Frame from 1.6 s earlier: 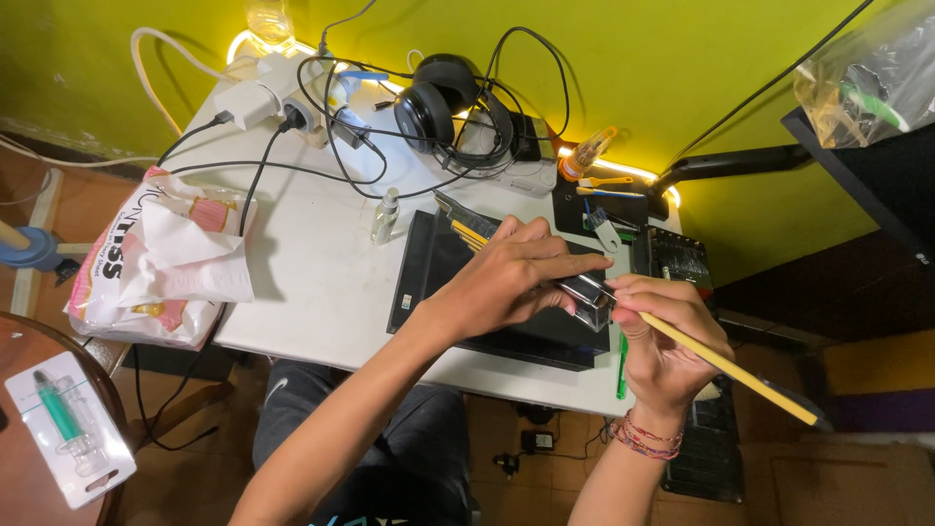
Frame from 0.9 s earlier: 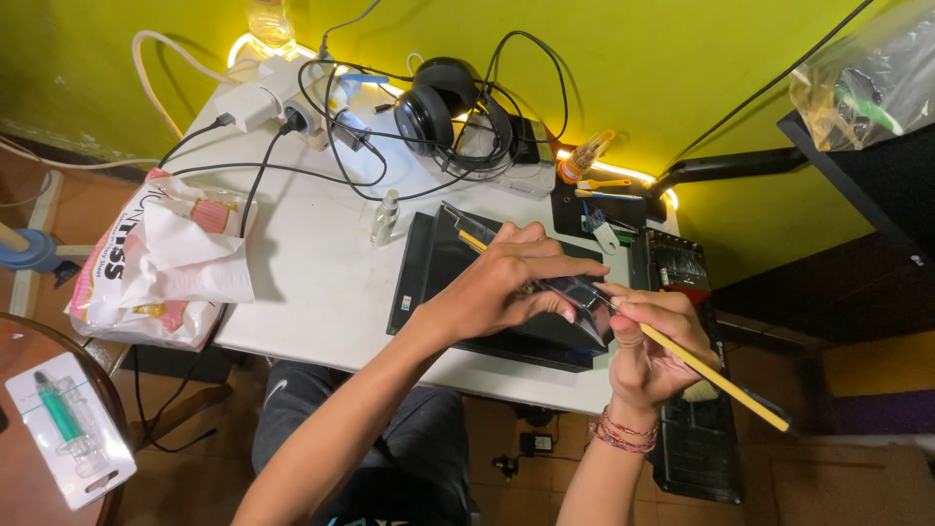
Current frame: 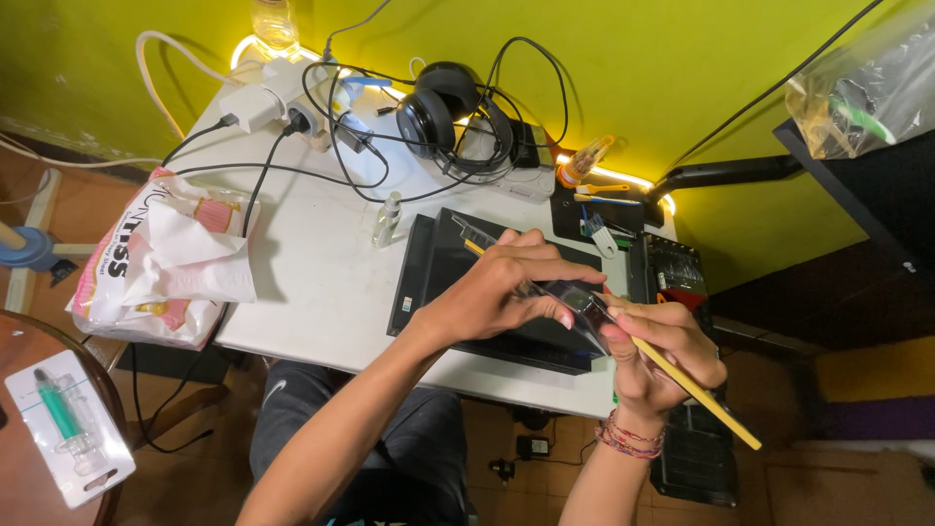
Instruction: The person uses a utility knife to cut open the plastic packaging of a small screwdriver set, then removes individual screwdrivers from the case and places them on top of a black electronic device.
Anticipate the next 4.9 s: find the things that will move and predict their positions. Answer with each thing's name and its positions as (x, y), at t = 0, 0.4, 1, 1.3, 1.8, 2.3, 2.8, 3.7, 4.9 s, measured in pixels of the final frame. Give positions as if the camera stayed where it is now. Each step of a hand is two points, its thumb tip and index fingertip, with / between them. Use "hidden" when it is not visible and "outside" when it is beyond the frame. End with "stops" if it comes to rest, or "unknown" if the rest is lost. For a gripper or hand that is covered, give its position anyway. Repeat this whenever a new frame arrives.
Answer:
yellow utility knife: (679, 378) (691, 377) (700, 365) (682, 359) (680, 366) (679, 377) (702, 393) (690, 368) (683, 369)
screwdriver set in plastic packaging: (538, 281) (541, 274) (544, 280) (544, 280) (541, 282) (532, 277) (533, 275) (546, 277) (559, 283)
left hand: (575, 328)/(602, 275) (558, 306)/(575, 248) (548, 302)/(561, 234) (553, 308)/(570, 240) (551, 309)/(568, 241) (534, 303)/(548, 241) (528, 287)/(546, 232) (570, 322)/(583, 245) (571, 286)/(560, 275)
right hand: (605, 326)/(618, 321) (606, 319)/(622, 318) (617, 313)/(627, 305) (581, 296)/(600, 288) (585, 300)/(599, 293) (586, 318)/(601, 312) (604, 333)/(614, 331) (618, 303)/(633, 287) (625, 295)/(651, 327)

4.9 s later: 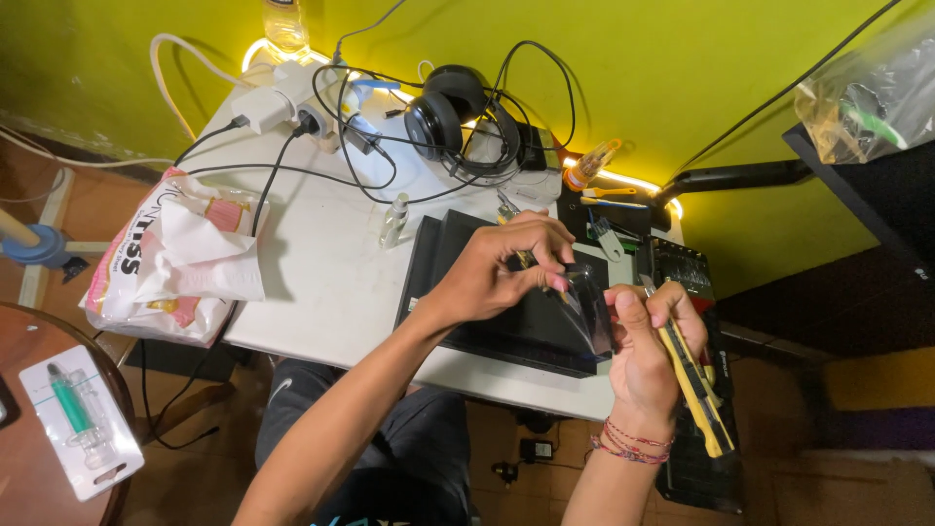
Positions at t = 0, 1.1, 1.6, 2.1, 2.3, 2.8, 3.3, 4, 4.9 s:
yellow utility knife: (687, 367) (657, 368) (642, 378) (623, 373) (614, 381) (605, 384) (617, 389) (597, 385) (588, 381)
screwdriver set in plastic packaging: (562, 281) (577, 255) (578, 257) (573, 262) (568, 259) (560, 270) (563, 267) (556, 266) (556, 273)
left hand: (574, 284)/(563, 273) (583, 299)/(590, 271) (573, 286)/(581, 285) (557, 286)/(564, 295) (566, 300)/(592, 275) (564, 327)/(578, 295) (569, 325)/(590, 297) (556, 328)/(574, 301) (553, 299)/(560, 296)
right hand: (629, 294)/(654, 325) (609, 290)/(640, 319) (605, 292)/(638, 323) (594, 297)/(625, 325) (590, 303)/(617, 333) (574, 317)/(606, 344) (590, 320)/(612, 351) (570, 308)/(584, 349) (564, 310)/(584, 347)

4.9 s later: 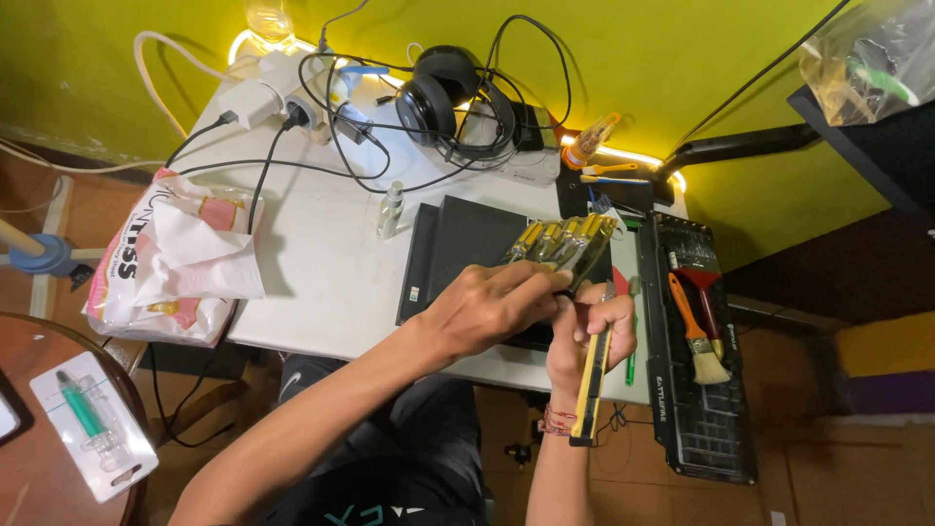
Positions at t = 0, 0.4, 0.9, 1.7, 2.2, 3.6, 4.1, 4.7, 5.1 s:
yellow utility knife: (595, 367) (604, 372) (602, 382) (572, 362) (622, 374) (652, 357) stops
screwdriver set in plastic packaging: (558, 259) (562, 256) (559, 266) (558, 255) (543, 231) (560, 247) (563, 248) (558, 246) (554, 245)
left hand: (555, 285)/(563, 282) (562, 295)/(574, 287) (570, 301)/(579, 293) (540, 281)/(555, 277) (511, 281)/(520, 280) (570, 254)/(576, 250) (567, 265)/(573, 249) (575, 255)/(565, 262) (574, 253)/(564, 268)
right hand: (568, 295)/(590, 332) (585, 297)/(605, 326) (589, 307)/(609, 343) (554, 300)/(574, 330) (601, 310)/(600, 313) (610, 296)/(622, 312) (619, 295)/(635, 315) stops

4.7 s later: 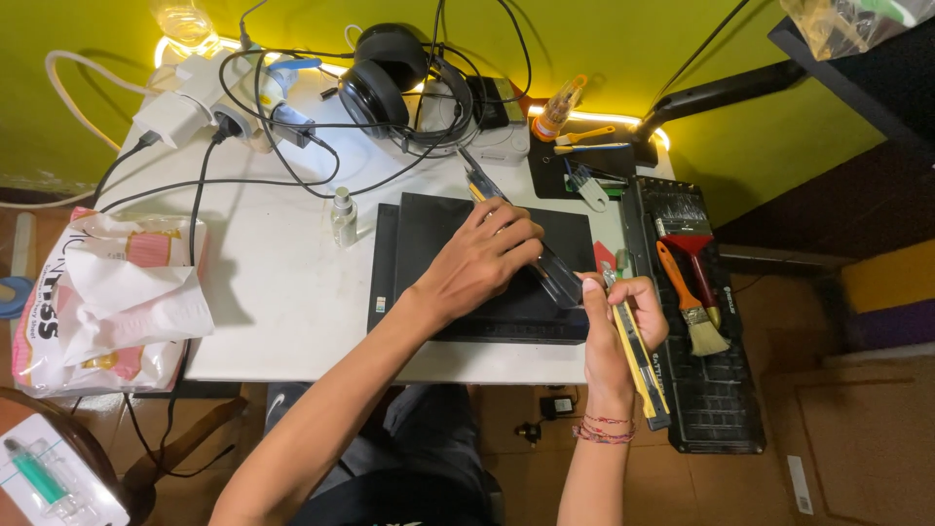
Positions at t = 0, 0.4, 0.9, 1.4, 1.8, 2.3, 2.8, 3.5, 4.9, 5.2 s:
yellow utility knife: (637, 349) (638, 348) (673, 358) (655, 361) (661, 353) (662, 346) (676, 362) (688, 362) (623, 345) (621, 350)
screwdriver set in plastic packaging: (523, 237) (520, 236) (523, 237) (521, 239) (512, 238) (508, 239) (513, 247) (507, 244) (490, 240) (489, 240)
left hand: (541, 247)/(533, 253) (541, 244)/(533, 261) (542, 244)/(542, 250) (535, 256)/(540, 254) (530, 255)/(534, 250) (500, 267)/(528, 270) (513, 271)/(534, 280) (515, 266)/(528, 277) (536, 289)/(535, 264) (534, 286)/(522, 260)
right hand: (588, 276)/(605, 305) (591, 276)/(609, 304) (666, 310)/(655, 301) (587, 311)/(609, 306) (588, 304)/(598, 299) (588, 303)/(593, 300) (594, 325)/(605, 328) (601, 335)/(612, 338) (583, 290)/(594, 312) (578, 292)/(591, 315)

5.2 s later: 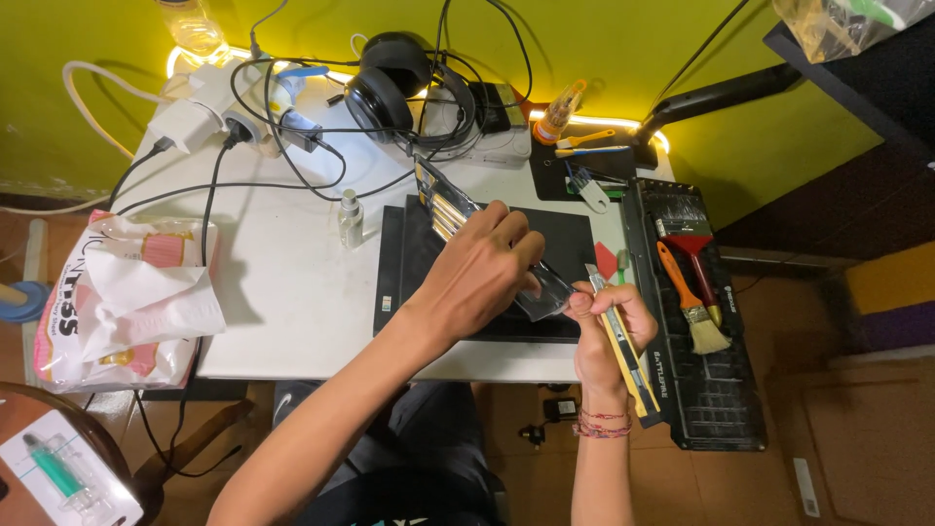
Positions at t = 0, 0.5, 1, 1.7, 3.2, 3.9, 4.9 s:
yellow utility knife: (624, 348) (624, 349) (620, 345) (621, 355) (640, 309) (649, 346) (712, 375)
screwdriver set in plastic packaging: (494, 241) (508, 237) (503, 243) (502, 244) (501, 245) (502, 248) (512, 255)
left hand: (538, 285)/(526, 260) (535, 281)/(531, 254) (521, 268)/(521, 246) (541, 292)/(548, 249) (549, 291)/(550, 253) (549, 300)/(550, 260) (538, 304)/(542, 272)
right hand: (581, 291)/(594, 313) (577, 293)/(593, 316) (582, 293)/(595, 315) (579, 305)/(594, 321) (568, 267)/(575, 270) (580, 302)/(585, 311) (643, 336)/(622, 318)

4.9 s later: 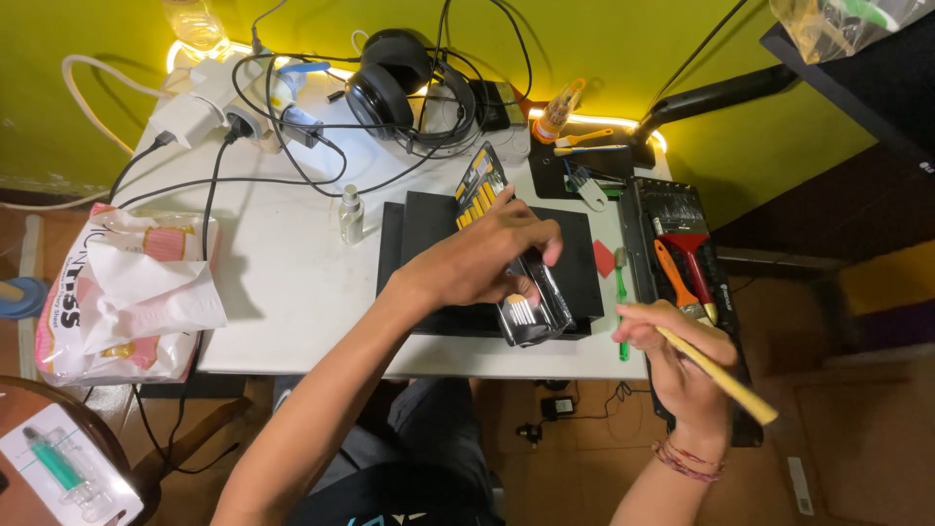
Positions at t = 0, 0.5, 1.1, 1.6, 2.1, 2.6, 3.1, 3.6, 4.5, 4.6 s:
yellow utility knife: (707, 365) (632, 322) (621, 327) (619, 327) (627, 333) (658, 379) (639, 403) (651, 373) (654, 345) (654, 344)
left hand: (536, 297)/(541, 265) (532, 302)/(532, 276) (555, 334)/(545, 290) (554, 333)/(549, 292) (548, 337)/(562, 288) (556, 338)/(559, 282) (556, 337)/(560, 284) (553, 333)/(556, 283) (551, 337)/(558, 303) (553, 336)/(552, 304)
right hand: (640, 328)/(620, 311) (560, 297)/(582, 299) (567, 299)/(595, 308) (570, 303)/(596, 308) (571, 300)/(601, 309) (631, 328)/(629, 310) (581, 337)/(582, 331) (587, 327)/(579, 320) (593, 327)/(580, 316) (595, 328)/(584, 316)

